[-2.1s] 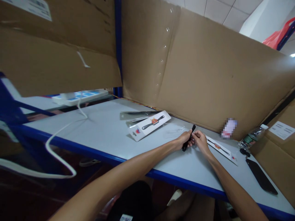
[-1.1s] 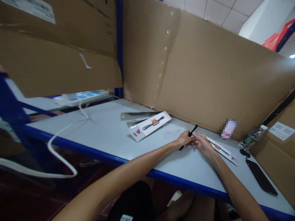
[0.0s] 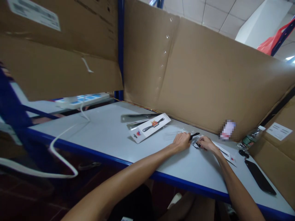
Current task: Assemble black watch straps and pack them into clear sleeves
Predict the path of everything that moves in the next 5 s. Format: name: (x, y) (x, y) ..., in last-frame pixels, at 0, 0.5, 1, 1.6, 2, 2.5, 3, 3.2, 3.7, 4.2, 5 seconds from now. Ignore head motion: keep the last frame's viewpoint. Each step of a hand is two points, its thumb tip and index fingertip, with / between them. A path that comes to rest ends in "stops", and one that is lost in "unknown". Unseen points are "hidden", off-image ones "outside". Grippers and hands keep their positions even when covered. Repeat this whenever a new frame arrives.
black watch strap: (190, 137) (192, 138) (187, 143) stops
clear plastic sleeve: (174, 134) (174, 134) (182, 133) (181, 132) (179, 138) (179, 138) (179, 138) (179, 138) hidden hidden hidden
white printed watch strap card: (151, 127) (151, 127) (151, 127) (151, 127) (151, 127) (150, 128) (153, 126) (159, 124) (179, 132) (178, 134) (196, 132)
left hand: (189, 141)/(189, 139) (190, 142)/(189, 141) (183, 132)/(184, 127) (179, 129)/(178, 129) (170, 125)/(170, 118) (166, 123)/(163, 117) (165, 122)/(166, 117) (169, 121)/(175, 113) (188, 134)/(196, 130) (188, 135)/(195, 131) (185, 127)/(181, 130)
right hand: (196, 143)/(198, 144) (196, 137)/(196, 137) (191, 139)/(189, 138) (191, 139)/(189, 137) (191, 139)/(189, 138) (191, 139)/(189, 138) (191, 139)/(189, 138) (191, 139)/(189, 138) (197, 130)/(198, 134) (195, 132)/(195, 133) (210, 131)/(210, 130)

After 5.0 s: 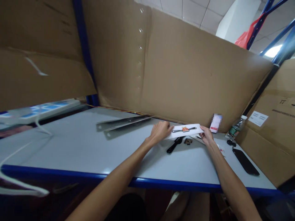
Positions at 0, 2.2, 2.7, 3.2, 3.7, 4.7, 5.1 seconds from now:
white printed watch strap card: (183, 130) (166, 125) (162, 124) (162, 124) (162, 124) (169, 131) (174, 135)
right hand: (199, 127)/(199, 126) (177, 133)/(179, 136) (176, 133)/(179, 138) (176, 133)/(180, 139) (176, 133)/(179, 138) (182, 133)/(185, 138) (186, 138)/(188, 141)

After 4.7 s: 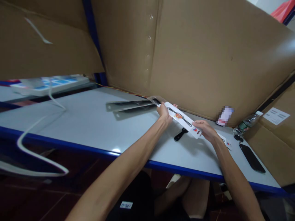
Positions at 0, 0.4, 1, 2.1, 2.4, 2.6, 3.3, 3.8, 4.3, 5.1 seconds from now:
white printed watch strap card: (182, 118) (186, 124) (190, 127) (218, 137) stops
clear plastic sleeve: (160, 104) (161, 103) (165, 105) (181, 116) (188, 123) (188, 124) (189, 124) (193, 120) (189, 123) (163, 109)
black watch strap: (158, 102) (160, 103) (164, 104) (181, 116) (188, 124) (188, 125) (189, 126) (192, 128) (195, 127) (200, 125)
left hand: (163, 101)/(164, 101) (159, 98)/(161, 100) (166, 102)/(164, 101) (181, 108)/(183, 108) (190, 117)/(191, 117) (192, 118)/(192, 118) (194, 114)/(192, 118) (200, 117)/(198, 120) (193, 116)/(193, 116) (163, 111)/(164, 106)
right hand: (191, 122)/(193, 127) (196, 128)/(196, 132) (192, 120)/(196, 128) (206, 117)/(204, 119) (192, 121)/(190, 119) (191, 122)/(190, 124) (191, 123)/(189, 126) (193, 118)/(192, 126) unknown

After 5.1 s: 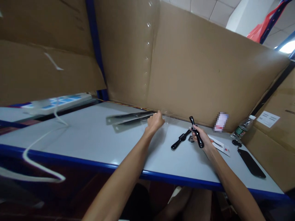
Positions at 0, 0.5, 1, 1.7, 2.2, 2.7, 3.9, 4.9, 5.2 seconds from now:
black watch strap: (196, 132) (198, 131) (197, 130) (191, 131) (191, 133) (191, 134) (190, 132) (188, 131) (191, 132)
left hand: (161, 121)/(161, 116) (179, 115)/(179, 114) (199, 128)/(199, 137) (191, 124)/(193, 133) (193, 126)/(194, 134) (190, 126)/(192, 133) (190, 121)/(193, 134) (188, 121)/(191, 132) (191, 122)/(194, 133)
right hand: (193, 125)/(191, 129) (195, 124)/(195, 127) (195, 123)/(197, 127) (191, 127)/(192, 128) (191, 131)/(192, 133) (192, 131)/(190, 131) stops

